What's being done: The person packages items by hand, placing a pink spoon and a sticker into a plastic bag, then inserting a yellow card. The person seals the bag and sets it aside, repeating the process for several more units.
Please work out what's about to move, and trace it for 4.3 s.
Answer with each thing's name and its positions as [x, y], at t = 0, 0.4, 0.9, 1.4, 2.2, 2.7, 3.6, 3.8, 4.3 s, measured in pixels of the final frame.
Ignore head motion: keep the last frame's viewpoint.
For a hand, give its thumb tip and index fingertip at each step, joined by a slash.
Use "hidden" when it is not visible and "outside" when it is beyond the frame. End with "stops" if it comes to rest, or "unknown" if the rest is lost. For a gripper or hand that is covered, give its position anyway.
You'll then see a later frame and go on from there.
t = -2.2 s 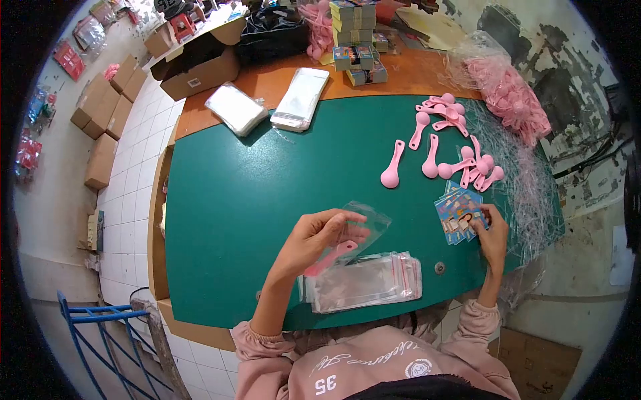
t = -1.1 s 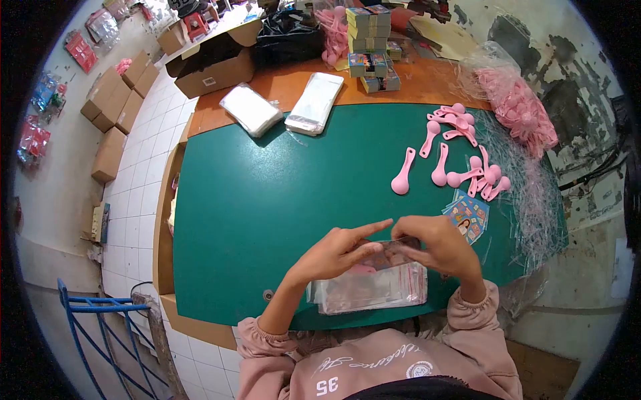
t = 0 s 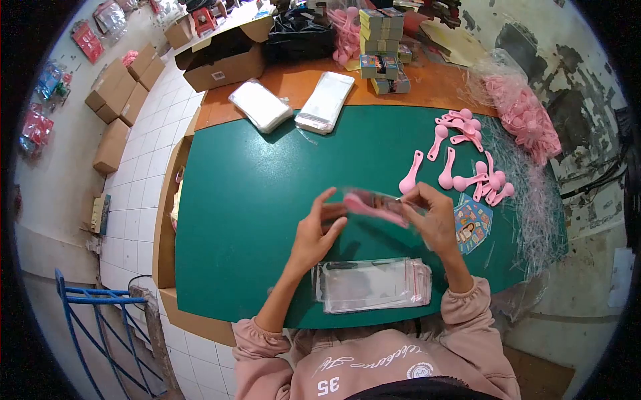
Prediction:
pink plastic spoon: [375, 210] [373, 206] [372, 213] [369, 216] [380, 216] [382, 221] hidden hidden hidden
clear plastic bag: [379, 207] [362, 194] [361, 197] [359, 205] [369, 202] [367, 197] [175, 194] hidden hidden
picture card with yellow back: [379, 203] [361, 180] [359, 188] [358, 190] [368, 186] [368, 189] [176, 194] hidden hidden
pink plastic spoon: [412, 173] [412, 173] [412, 173] [412, 173] [412, 173] [412, 173] [419, 187] [423, 184] [430, 239]
left hand: [343, 221]/[333, 188] [344, 227]/[328, 201] [347, 228]/[338, 201] [346, 230]/[354, 215] [354, 230]/[355, 220] [357, 221]/[352, 214] [180, 207]/[173, 200] [337, 242]/[336, 227] [380, 255]/[379, 251]
right hand: [394, 211]/[400, 205] [369, 243]/[365, 225] [356, 248]/[360, 240] [477, 166]/[473, 162] [386, 221]/[387, 216] [388, 211]/[391, 210] [416, 167]/[419, 156] [427, 172]/[431, 154] [452, 222]/[449, 216]

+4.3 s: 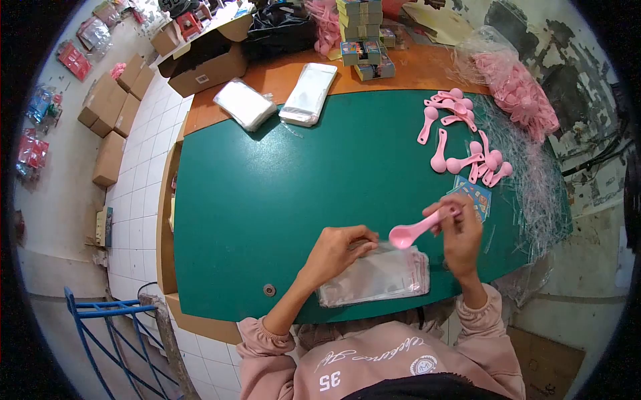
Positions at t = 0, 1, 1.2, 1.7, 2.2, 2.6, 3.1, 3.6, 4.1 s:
pink plastic spoon: [421, 226] [399, 225] [387, 232] [339, 277] [330, 260] [349, 257] [367, 266] [359, 241] hidden
clear plastic bag: [369, 262] [372, 239] [375, 236] [364, 253] [364, 234] [361, 245] [379, 252] [367, 234] [369, 202]
picture card with yellow back: hidden hidden [467, 207] [467, 207] [467, 207] [406, 228] [391, 248] [374, 227] [354, 182]
left hand: [372, 246]/[371, 241] [365, 236]/[368, 222] [369, 238]/[373, 222] [373, 228]/[386, 235] [346, 223]/[365, 223] [366, 231]/[377, 237] [378, 245]/[374, 207] [338, 241]/[339, 212] [334, 221]/[318, 192]
right hand: [444, 207]/[440, 201] [417, 210]/[418, 195] [411, 212]/[406, 196] [390, 261]/[384, 241] [477, 213]/[485, 199] [429, 213]/[422, 199] [388, 247]/[386, 235] [395, 231]/[404, 226] [375, 212]/[382, 201]

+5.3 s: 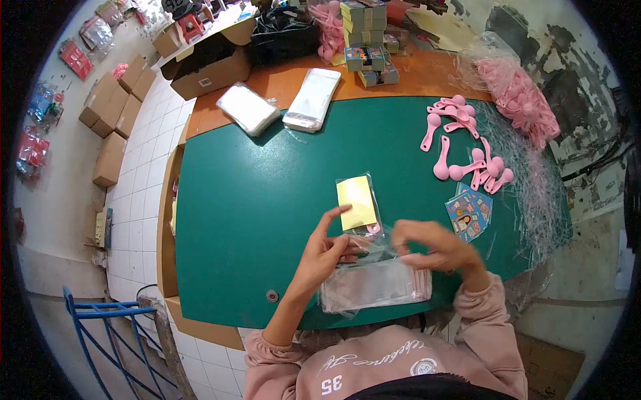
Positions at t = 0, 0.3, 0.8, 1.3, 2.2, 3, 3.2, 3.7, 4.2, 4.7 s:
pink plastic spoon: [373, 228] [364, 231] [375, 217] [376, 219] [355, 220] hidden hidden hidden hidden hidden
clear plastic bag: [360, 214] [353, 216] [361, 201] [358, 196] [339, 197] hidden hidden hidden hidden hidden
picture card with yellow back: [356, 203] [352, 202] [357, 189] [356, 188] [338, 189] hidden hidden hidden hidden hidden
pink plastic spoon: [442, 159] [442, 159] [442, 159] [442, 159] [442, 159] [437, 163] [432, 156] [396, 206] [396, 204] [383, 218]
clear plastic bag: hidden [379, 246] [379, 246] [379, 246] [379, 246] [379, 246] [373, 246] [361, 249] [365, 242] [368, 240]
left hand: [350, 238]/[351, 212] [343, 241]/[359, 239] [353, 234]/[356, 220] [351, 225]/[347, 223] [330, 221]/[325, 197] [360, 243]/[346, 225] [369, 239]/[362, 218] [362, 232]/[360, 215] [361, 231]/[357, 210] [365, 225]/[362, 205]
right hand: [407, 260]/[407, 251] [530, 179]/[533, 167] [380, 227]/[384, 217] [380, 212]/[381, 211] [393, 196]/[393, 182] [440, 137]/[444, 133] [436, 139]/[440, 124] [415, 184]/[410, 182] [415, 188]/[413, 180] [394, 203]/[394, 192]

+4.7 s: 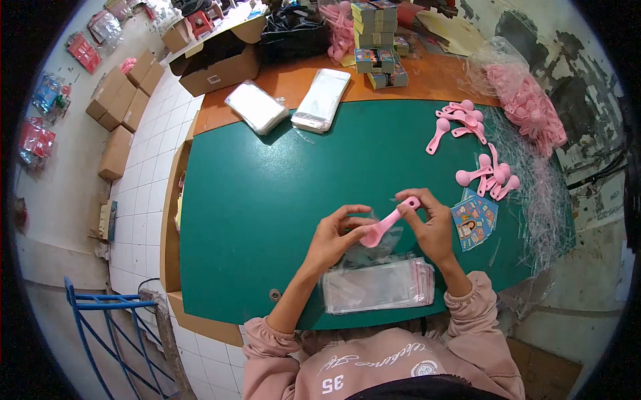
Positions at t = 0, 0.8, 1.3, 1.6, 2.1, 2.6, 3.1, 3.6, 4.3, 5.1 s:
pink plastic spoon: [389, 222] [329, 257] [316, 237] [349, 258] [365, 262] [360, 237] [364, 228] [362, 223] [366, 220] hidden
clear plastic bag: [373, 243] [319, 246] [305, 225] [364, 239] [379, 250] [373, 225] [376, 216] [372, 214] [377, 211] [345, 204]
picture card with yellow back: [469, 224] [469, 224] [473, 221] [437, 224] [399, 240] [377, 221] [369, 210] [371, 208] [361, 203] [337, 194]
left hand: [370, 228]/[369, 208] [303, 230]/[334, 226] [269, 208]/[300, 201] [358, 223]/[372, 233] [385, 231]/[388, 223] [343, 239]/[343, 194] [342, 228]/[340, 189] [340, 220]/[342, 191] [343, 215]/[339, 186] [331, 233]/[327, 213]
right hand: [400, 207]/[401, 196] [513, 148]/[501, 140] [484, 224]/[490, 215] [452, 206]/[446, 194] [399, 229]/[394, 215] [391, 213]/[393, 210] [391, 212]/[396, 211] [388, 212]/[393, 208] [390, 213]/[394, 211] [346, 256]/[345, 242]

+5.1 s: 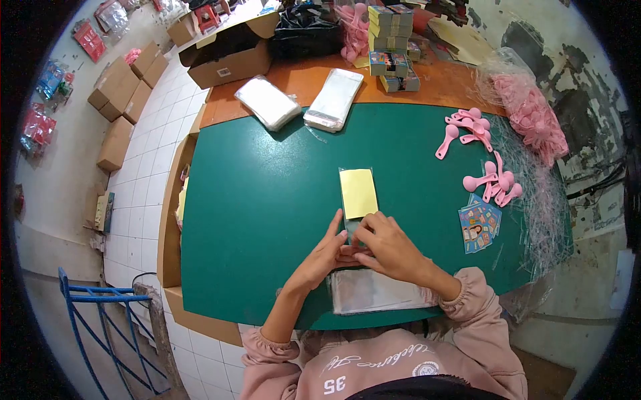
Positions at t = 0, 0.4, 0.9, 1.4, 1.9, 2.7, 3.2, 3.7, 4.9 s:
clear plastic bag: [359, 204] [358, 204] [361, 207] [362, 211] [363, 211] [371, 211] [365, 198] [365, 199] [182, 193]
picture card with yellow back: [359, 193] [358, 193] [359, 191] [361, 192] [360, 192] [365, 192] [363, 193] [363, 194] [183, 195]
left hand: [343, 233]/[337, 213] [348, 238]/[338, 209] [351, 241]/[357, 213] [352, 240]/[367, 233] [352, 240]/[369, 233] [360, 238]/[361, 221] [362, 234]/[355, 230] [360, 230]/[350, 220] [184, 204]/[177, 204]
right hand: [358, 256]/[358, 243] [355, 251]/[360, 242] [478, 199]/[477, 195] [392, 265]/[394, 233] [511, 138]/[511, 136] [393, 228]/[392, 222] [390, 216]/[392, 217] [390, 216]/[385, 199] [477, 125]/[472, 111]

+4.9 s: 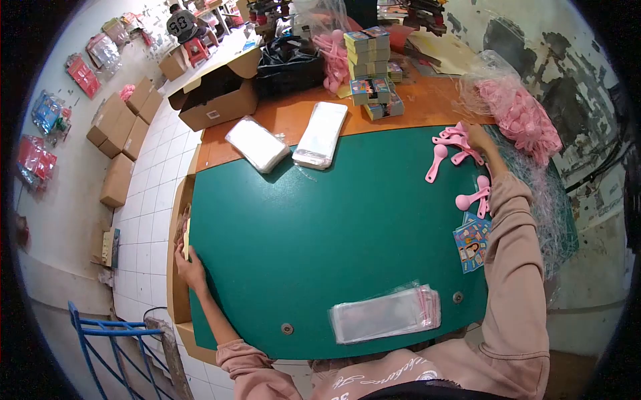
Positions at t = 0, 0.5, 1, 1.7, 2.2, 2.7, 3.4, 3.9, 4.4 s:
pink plastic spoon: [436, 163] [414, 206] [384, 239] [384, 239] [384, 239] [408, 227] [397, 270] [370, 291] [353, 293]
clear plastic bag: hidden hidden hidden hidden [389, 312] [382, 276] [387, 285] [376, 283] [363, 277]
bunch of pink spoons: [458, 141] [416, 173] [408, 199] stops
left hand: [188, 247]/[181, 246] [195, 247]/[187, 243] [195, 247]/[187, 243] [388, 298]/[384, 284] [394, 296]/[393, 288] [371, 272]/[366, 263] [382, 278]/[386, 259] [378, 272]/[385, 282] [365, 258]/[381, 259]
right hand: [466, 138]/[460, 125] [430, 181]/[419, 166] [442, 186]/[441, 185] [414, 231]/[405, 229] [511, 169]/[504, 163] [405, 243]/[392, 228] [410, 259]/[420, 240] [406, 301]/[389, 278] [491, 249]/[496, 235]

